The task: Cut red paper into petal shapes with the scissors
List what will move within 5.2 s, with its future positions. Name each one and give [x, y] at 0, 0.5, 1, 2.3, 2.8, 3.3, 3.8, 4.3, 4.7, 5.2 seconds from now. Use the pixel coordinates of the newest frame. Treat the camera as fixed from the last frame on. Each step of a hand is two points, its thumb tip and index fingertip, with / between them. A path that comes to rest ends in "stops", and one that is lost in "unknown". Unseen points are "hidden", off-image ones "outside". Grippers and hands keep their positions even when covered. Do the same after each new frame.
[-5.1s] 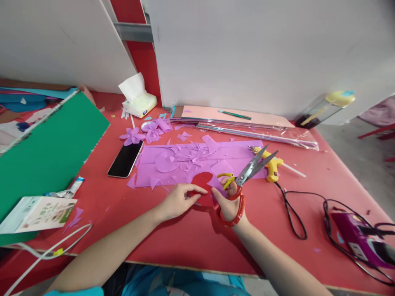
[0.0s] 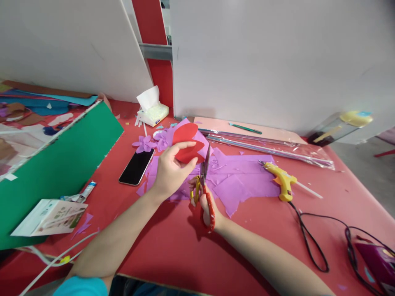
red petal template with purple paper backing: [188, 143] [189, 143] [189, 143] [189, 149] [192, 152] [193, 154] stops
left hand: [195, 158]/[195, 144] [195, 157]/[193, 140] [188, 153]/[192, 139] [201, 162]/[194, 147] [204, 164]/[196, 150] stops

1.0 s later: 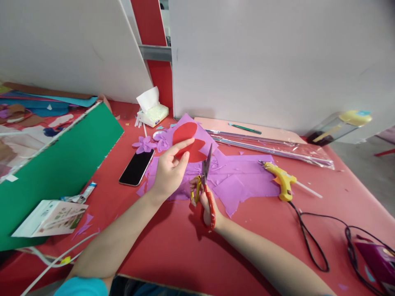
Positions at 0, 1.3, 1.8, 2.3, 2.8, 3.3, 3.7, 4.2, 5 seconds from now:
red petal template with purple paper backing: [188, 143] [189, 150] [191, 153] stops
left hand: [188, 153]/[191, 139] [201, 162]/[194, 147] [203, 165]/[196, 150] [205, 167]/[198, 152] stops

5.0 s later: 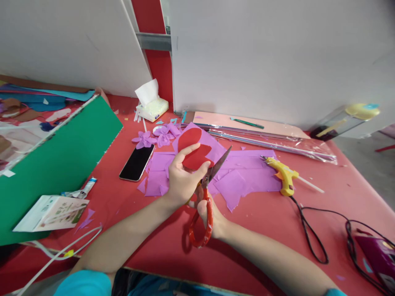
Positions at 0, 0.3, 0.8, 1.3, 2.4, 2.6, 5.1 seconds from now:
red petal template with purple paper backing: [194, 150] [194, 150] [195, 150] [196, 151] [193, 143] [192, 142] [201, 150]
left hand: [207, 162]/[198, 145] [207, 161]/[198, 145] [207, 161]/[198, 146] [208, 163]/[200, 147] [201, 157]/[199, 140] [201, 157]/[198, 138] [207, 166]/[208, 146]
right hand: [198, 202]/[186, 188] [202, 204]/[187, 184] [198, 199]/[187, 185] [203, 193]/[186, 188] [195, 191]/[187, 190] [204, 195]/[190, 190] unknown

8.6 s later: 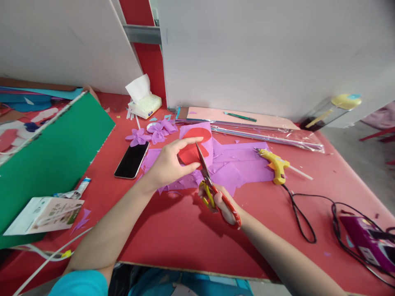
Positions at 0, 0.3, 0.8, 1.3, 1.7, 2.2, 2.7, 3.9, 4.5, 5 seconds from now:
scissors with red and yellow handles: [209, 181] [209, 181] [207, 179] [232, 156] [236, 144] [232, 145] [226, 151] [234, 156] [226, 170] [224, 175]
red petal template with purple paper backing: [194, 146] [194, 146] [188, 139] [197, 147] [202, 153] [207, 164] [205, 170] [193, 161] [187, 154] [194, 161]
left hand: [196, 163]/[203, 140] [197, 163]/[202, 140] [193, 155]/[193, 130] [201, 161]/[202, 138] [204, 165]/[208, 145] [201, 164]/[199, 149] [205, 170]/[203, 169] [185, 159]/[195, 154] [177, 151]/[187, 144] [186, 158]/[195, 153]
right hand: [216, 191]/[202, 198] [215, 191]/[202, 198] [209, 191]/[202, 197] [213, 164]/[219, 164] [209, 157]/[220, 152] [221, 166]/[225, 158] [221, 172]/[222, 165] [230, 168]/[235, 168] [224, 180]/[223, 182] [227, 183]/[221, 188]

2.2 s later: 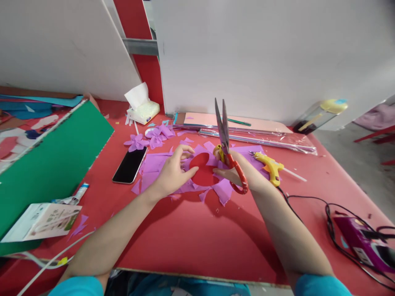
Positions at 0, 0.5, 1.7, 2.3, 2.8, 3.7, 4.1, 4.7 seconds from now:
scissors with red and yellow handles: [226, 150] [220, 155] [228, 160] [221, 174] [219, 178] [218, 177] stops
red petal template with purple paper backing: [202, 169] [201, 174] [189, 166] [183, 159] [190, 165] [201, 161] [204, 164] [204, 166]
left hand: [197, 168]/[195, 154] [200, 174]/[199, 173] [181, 163]/[191, 159] [173, 156]/[183, 149] [182, 163]/[190, 157] [191, 162]/[197, 153] [191, 165]/[199, 155] [192, 167]/[202, 159]
right hand: [216, 169]/[220, 162] [216, 176]/[217, 169] [225, 171]/[230, 171] [219, 183]/[219, 186] [221, 186]/[217, 191] [236, 179]/[211, 199] [229, 182]/[204, 195] [234, 178]/[208, 198]

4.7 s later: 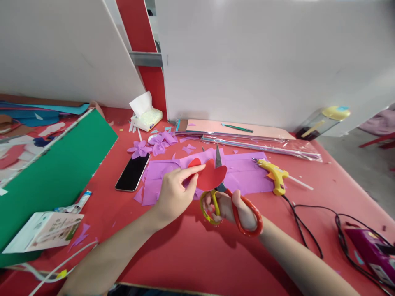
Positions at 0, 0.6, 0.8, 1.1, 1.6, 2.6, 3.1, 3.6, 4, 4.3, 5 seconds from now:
scissors with red and yellow handles: [220, 187] [220, 187] [220, 188] [220, 189] [221, 185] [254, 168] [248, 176] [235, 183] [233, 185] [242, 176] [235, 194]
red petal template with purple paper backing: [208, 174] [209, 175] [209, 175] [209, 175] [207, 173] [218, 192] [213, 193] [212, 200] [210, 206] [206, 203] [196, 194]
left hand: [196, 175]/[206, 167] [197, 176]/[205, 167] [198, 176]/[206, 167] [198, 176]/[206, 167] [194, 174]/[203, 164] [206, 189]/[218, 184] [209, 191]/[215, 171] [209, 196]/[220, 189] [206, 198]/[218, 202] [201, 192]/[212, 194] [192, 182]/[201, 180]
right hand: [239, 188]/[213, 208] [235, 191]/[209, 204] [234, 193]/[209, 204] [231, 193]/[209, 204] [229, 193]/[211, 201] [226, 183]/[236, 178] [223, 188]/[232, 183] [219, 198]/[224, 191] [220, 199]/[222, 191] [225, 191]/[229, 189] [239, 210]/[226, 202]

